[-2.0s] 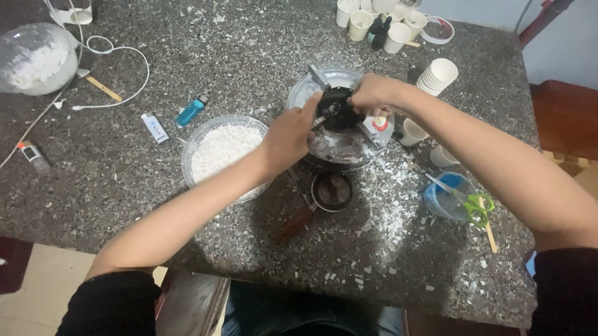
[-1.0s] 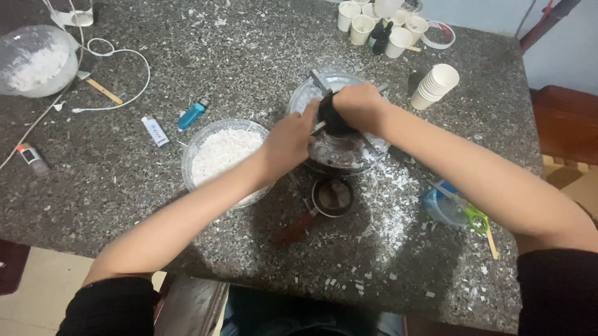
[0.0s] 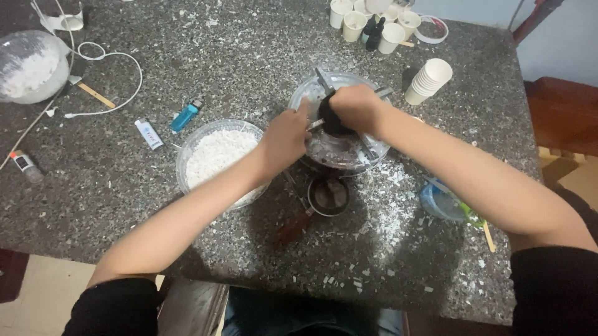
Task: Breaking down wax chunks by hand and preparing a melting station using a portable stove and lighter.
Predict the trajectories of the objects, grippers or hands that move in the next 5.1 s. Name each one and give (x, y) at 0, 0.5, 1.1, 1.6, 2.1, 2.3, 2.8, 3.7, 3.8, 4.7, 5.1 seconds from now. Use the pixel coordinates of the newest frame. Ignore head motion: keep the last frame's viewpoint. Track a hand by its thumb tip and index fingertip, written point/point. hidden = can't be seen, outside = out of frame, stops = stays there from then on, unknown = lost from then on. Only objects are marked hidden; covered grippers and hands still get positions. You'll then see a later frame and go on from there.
left hand: (311, 135)/(306, 100) (311, 136)/(303, 104) (311, 134)/(305, 117) (314, 135)/(307, 126) (312, 135)/(311, 121) (311, 136)/(310, 127) (313, 137)/(307, 137) (312, 138)/(301, 143) (311, 137)/(300, 142) (312, 136)/(305, 138) (310, 135)/(303, 134)
right hand: (344, 109)/(348, 110) (344, 110)/(347, 112) (346, 111)/(347, 113) (342, 110)/(345, 105) (329, 117)/(339, 115) (339, 119)/(341, 114) (343, 118)/(344, 113) (336, 119)/(340, 116) (336, 120)/(339, 118) (347, 112)/(353, 115) (344, 117)/(353, 115)

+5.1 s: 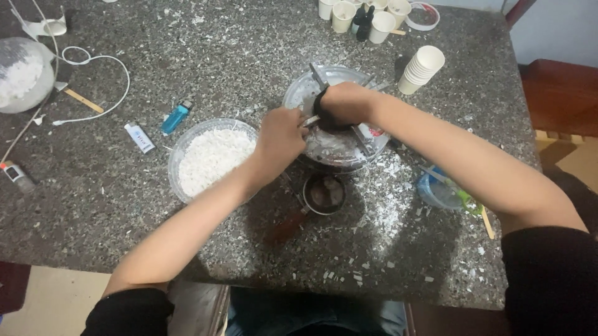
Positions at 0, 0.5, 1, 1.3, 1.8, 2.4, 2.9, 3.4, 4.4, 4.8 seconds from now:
round metal portable stove: (335, 115) (338, 117) (339, 116) (339, 117) (340, 120) (343, 122) (345, 121) (345, 121) (339, 97) (347, 48)
left hand: (303, 130)/(296, 129) (305, 133)/(299, 129) (299, 130)/(299, 132) (301, 128)/(303, 121) (309, 129)/(302, 123) (313, 132)/(305, 123) (311, 129)/(308, 121) (320, 134)/(284, 80) (278, 108)/(303, 60) (290, 76)/(278, 1)
right hand: (338, 110)/(346, 108) (340, 129)/(330, 126) (354, 97)/(347, 102) (367, 90)/(348, 94) (348, 112)/(349, 114) (350, 118)/(348, 116) (352, 112)/(346, 115) (375, 100)/(415, 100) (389, 106)/(408, 88) (407, 73)/(430, 36)

